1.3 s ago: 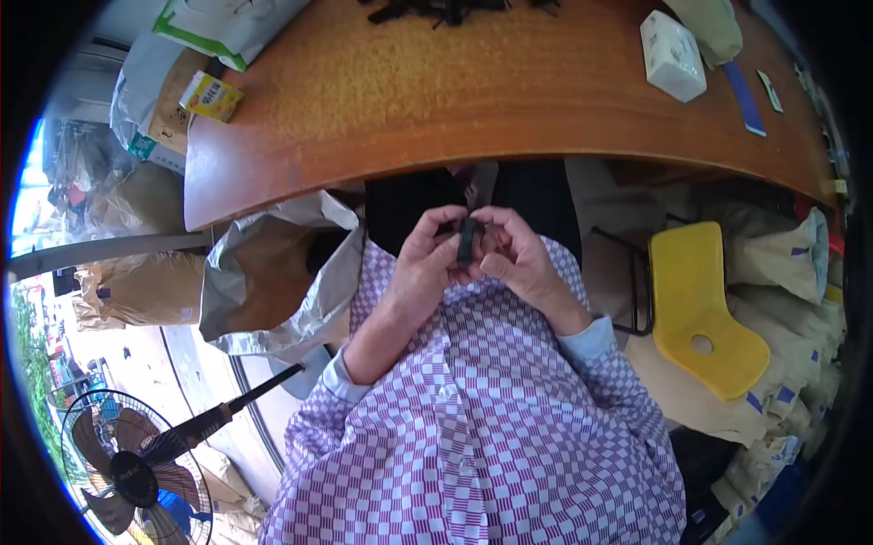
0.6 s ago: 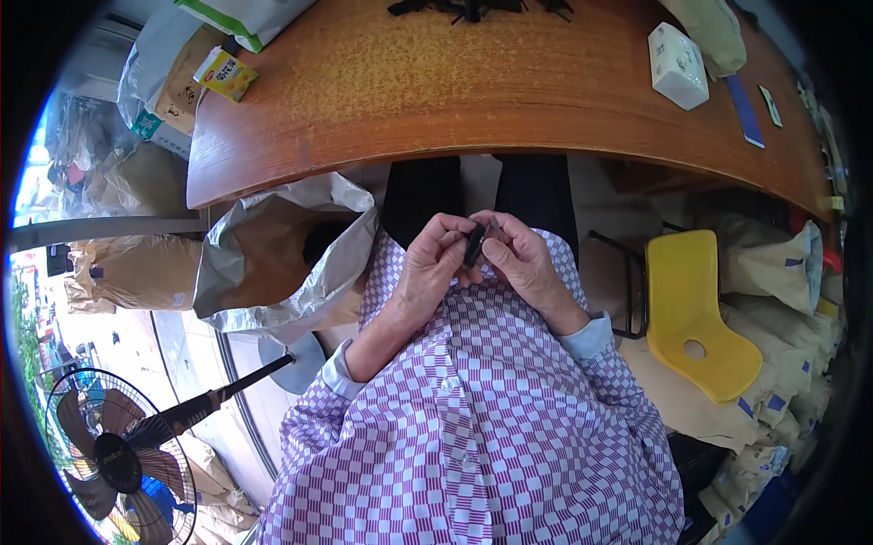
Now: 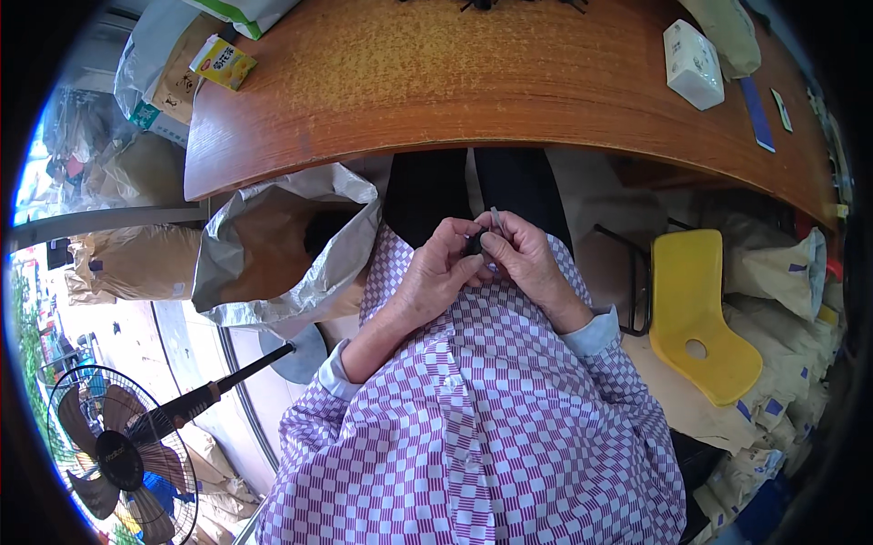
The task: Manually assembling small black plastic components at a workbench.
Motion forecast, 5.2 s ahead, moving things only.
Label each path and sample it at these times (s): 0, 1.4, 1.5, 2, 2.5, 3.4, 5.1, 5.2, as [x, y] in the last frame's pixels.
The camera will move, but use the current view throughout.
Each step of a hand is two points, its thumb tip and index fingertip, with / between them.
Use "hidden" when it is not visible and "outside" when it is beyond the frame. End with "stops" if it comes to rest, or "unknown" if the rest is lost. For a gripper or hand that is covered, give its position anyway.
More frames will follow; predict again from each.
small black plastic part: [475, 244] [356, 210] [308, 226] hidden hidden hidden hidden hidden
small black plastic part: hidden outside outside outside [442, 88] [447, 90] [499, 98] [494, 101]
small metal trimming blade: [495, 219] hidden hidden [494, 7] [487, 34] [467, 118] [521, 98] [514, 101]
left hand: [480, 257]/[482, 230] [364, 219]/[356, 187] [317, 235]/[306, 207] [314, 249]/[306, 228] [422, 90]/[454, 94] [462, 130]/[451, 100] [489, 120]/[500, 93] [498, 134]/[504, 97]
right hand: [484, 236]/[473, 227] [438, 168]/[428, 150] [472, 81]/[478, 64] [485, 17]/[504, 14] [485, 113]/[463, 85] [475, 117]/[465, 122] [509, 116]/[495, 110] [501, 117]/[493, 112]

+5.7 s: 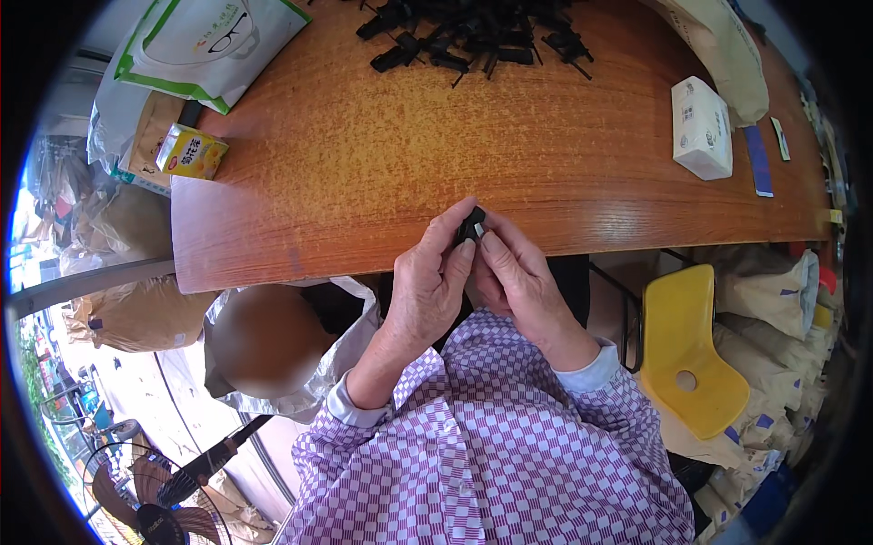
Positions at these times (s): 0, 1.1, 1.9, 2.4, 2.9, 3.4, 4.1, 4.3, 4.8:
small black plastic part: [471, 226] [458, 254] hidden hidden hidden hidden hidden hidden hidden
small black plastic part: [572, 50] [574, 66] [498, 230] [495, 241] [502, 228] [491, 235] [518, 247] [501, 232] [470, 221]
small metal trimming blade: [479, 232] [591, 74] [552, 161] [510, 244] [509, 227] [555, 220] [546, 217] [519, 228] [476, 220]
left hand: [468, 244]/[468, 202] [440, 222]/[455, 218] [507, 243]/[498, 208] [507, 254]/[497, 220] [500, 237]/[499, 212] [495, 222]/[499, 183] [522, 261]/[535, 217] [501, 249]/[507, 205] [466, 237]/[469, 193]
right hand: [491, 234]/[464, 214] [584, 86]/[592, 86] [536, 258]/[531, 249] [518, 250]/[508, 246] [513, 233]/[501, 227] [541, 236]/[527, 221] [529, 238]/[519, 222] [536, 229]/[504, 213] [483, 223]/[467, 198]

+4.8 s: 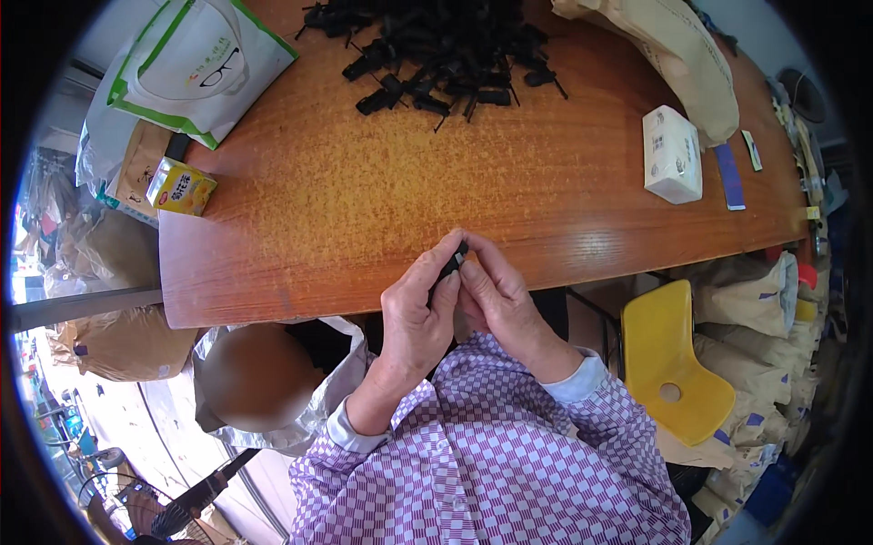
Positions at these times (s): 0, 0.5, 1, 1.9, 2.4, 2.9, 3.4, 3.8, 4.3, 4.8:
small black plastic part: [454, 260] [294, 349] hidden hidden hidden hidden hidden hidden hidden hidden
small black plastic part: [494, 97] [494, 97] [500, 171] [499, 276] [474, 265] [474, 258] [528, 279] [541, 317] [541, 316] [529, 314]
small metal trimming blade: [460, 259] [493, 209] [520, 169] [495, 230] [478, 270] [470, 257] [499, 277] [521, 292] [546, 311] [544, 319]
left hand: [450, 275]/[453, 234] [300, 356]/[298, 331] [383, 302]/[387, 271] [492, 288]/[496, 257] [474, 280]/[474, 245] [462, 269]/[471, 242] [520, 280]/[529, 245] [531, 311]/[542, 275] [523, 330]/[541, 289] [510, 327]/[527, 287]
right hand: [466, 262]/[450, 237] [493, 125]/[496, 99] [516, 178]/[516, 161] [516, 289]/[504, 257] [487, 275]/[470, 255] [478, 263]/[463, 242] [545, 301]/[540, 289] [552, 310]/[545, 309] [535, 320]/[534, 324] [530, 325]/[529, 324]

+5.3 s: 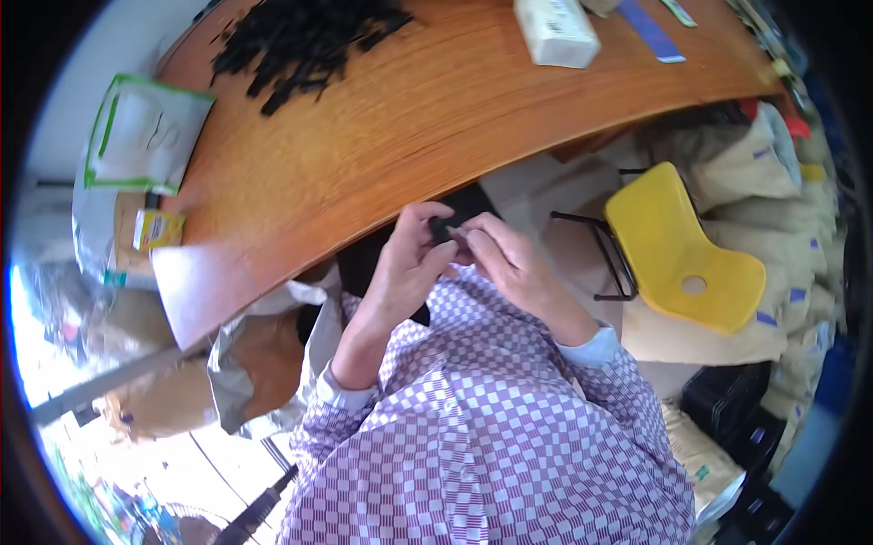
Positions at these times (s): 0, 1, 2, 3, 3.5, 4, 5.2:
small black plastic part: [441, 229] [381, 187] hidden hidden hidden hidden hidden
small black plastic part: [371, 40] [371, 40] [387, 170] [427, 221] [404, 214] [397, 229] [379, 322]
small metal trimming blade: [457, 233] [397, 182] [437, 153] [438, 210] [428, 219] [416, 228] [435, 270]
left hand: [448, 245]/[444, 213] [388, 194]/[382, 184] [364, 209]/[362, 186] [419, 231]/[425, 192] [427, 229]/[417, 189] [420, 245]/[406, 215] [372, 301]/[375, 258]
right hand: [468, 235]/[457, 239] [399, 171]/[396, 171] [429, 165]/[438, 189] [427, 220]/[431, 244] [476, 205]/[462, 202] [426, 230]/[421, 227] [423, 290]/[419, 287]

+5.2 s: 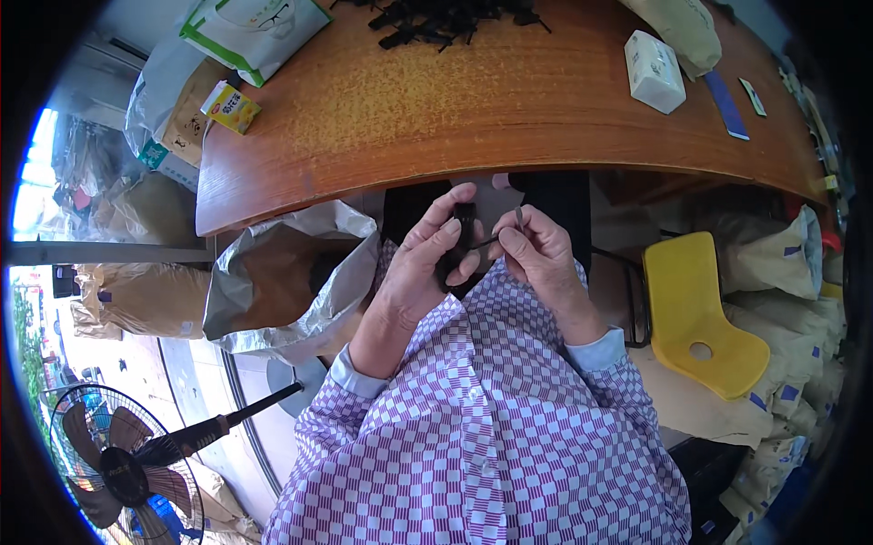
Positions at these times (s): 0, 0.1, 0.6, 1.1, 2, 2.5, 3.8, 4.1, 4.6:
small black plastic part: [457, 241] [466, 246] [487, 240] [461, 203] [409, 181] [418, 176] [325, 247] [319, 259] hidden
small black plastic part: [525, 18] [525, 18] [525, 18] [525, 18] [525, 18] [525, 18] [525, 18] [531, 28] [501, 73]
small metal trimming blade: [520, 218] [518, 214] [508, 216] [469, 205] [414, 183] [423, 174] hidden hidden [531, 90]
left hand: [454, 222]/[468, 189] [464, 229]/[478, 194] [489, 252]/[499, 214] [458, 221]/[458, 184] [408, 198]/[401, 165] [420, 190]/[407, 161] [332, 253]/[327, 229] [324, 268]/[317, 250] [404, 212]/[382, 166]
right hand: [504, 231]/[498, 229] [503, 228]/[498, 227] [496, 233]/[486, 225] [480, 201]/[457, 195] [416, 182]/[400, 179] [427, 169]/[413, 176] [508, 75]/[516, 65] [546, 37]/[561, 36] [526, 102]/[533, 110]

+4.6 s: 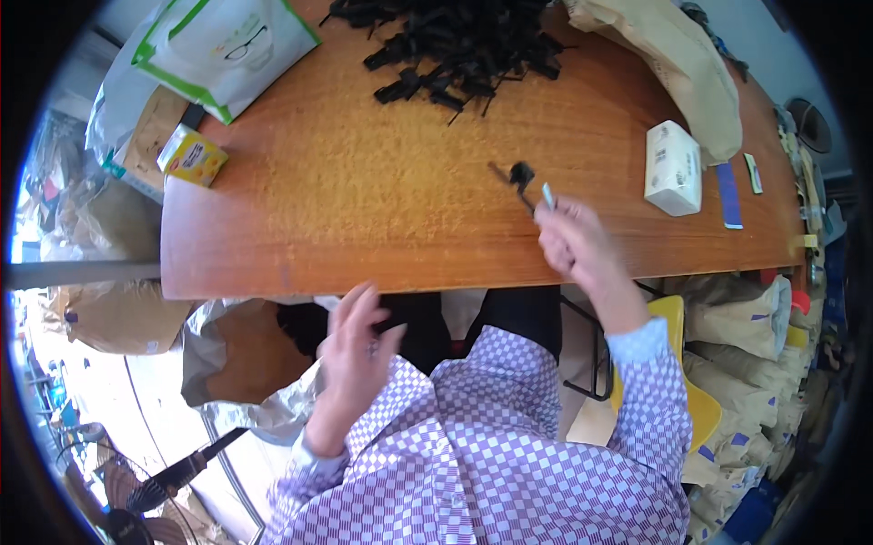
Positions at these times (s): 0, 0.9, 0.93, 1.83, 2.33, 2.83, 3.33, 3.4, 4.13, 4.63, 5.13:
small black plastic part: [521, 176] [535, 325] [535, 325] [503, 364] [478, 381] [469, 376] [468, 375] [469, 375] [466, 372] [474, 386] [455, 376]
small metal trimming blade: [548, 196] hidden hidden [532, 347] [504, 356] [487, 366] [472, 369] [472, 369] [482, 357] [489, 363] [466, 370]
left hand: [395, 327]/[374, 286] [513, 326]/[545, 296] [512, 329]/[542, 296] [490, 370]/[473, 313] [478, 383]/[474, 341] [465, 377]/[472, 345] [464, 374]/[472, 347] [465, 374]/[473, 348] [455, 367]/[466, 340] [474, 387]/[481, 355] [462, 376]/[464, 357]
right hand: [540, 211]/[546, 221] [526, 324]/[531, 307] [523, 326]/[527, 309] [508, 362]/[510, 353] [487, 369]/[483, 360] [498, 373]/[476, 355] [479, 378]/[468, 349] [479, 379]/[468, 350] [479, 366]/[466, 364] [481, 375]/[478, 377] [473, 377]/[462, 372]

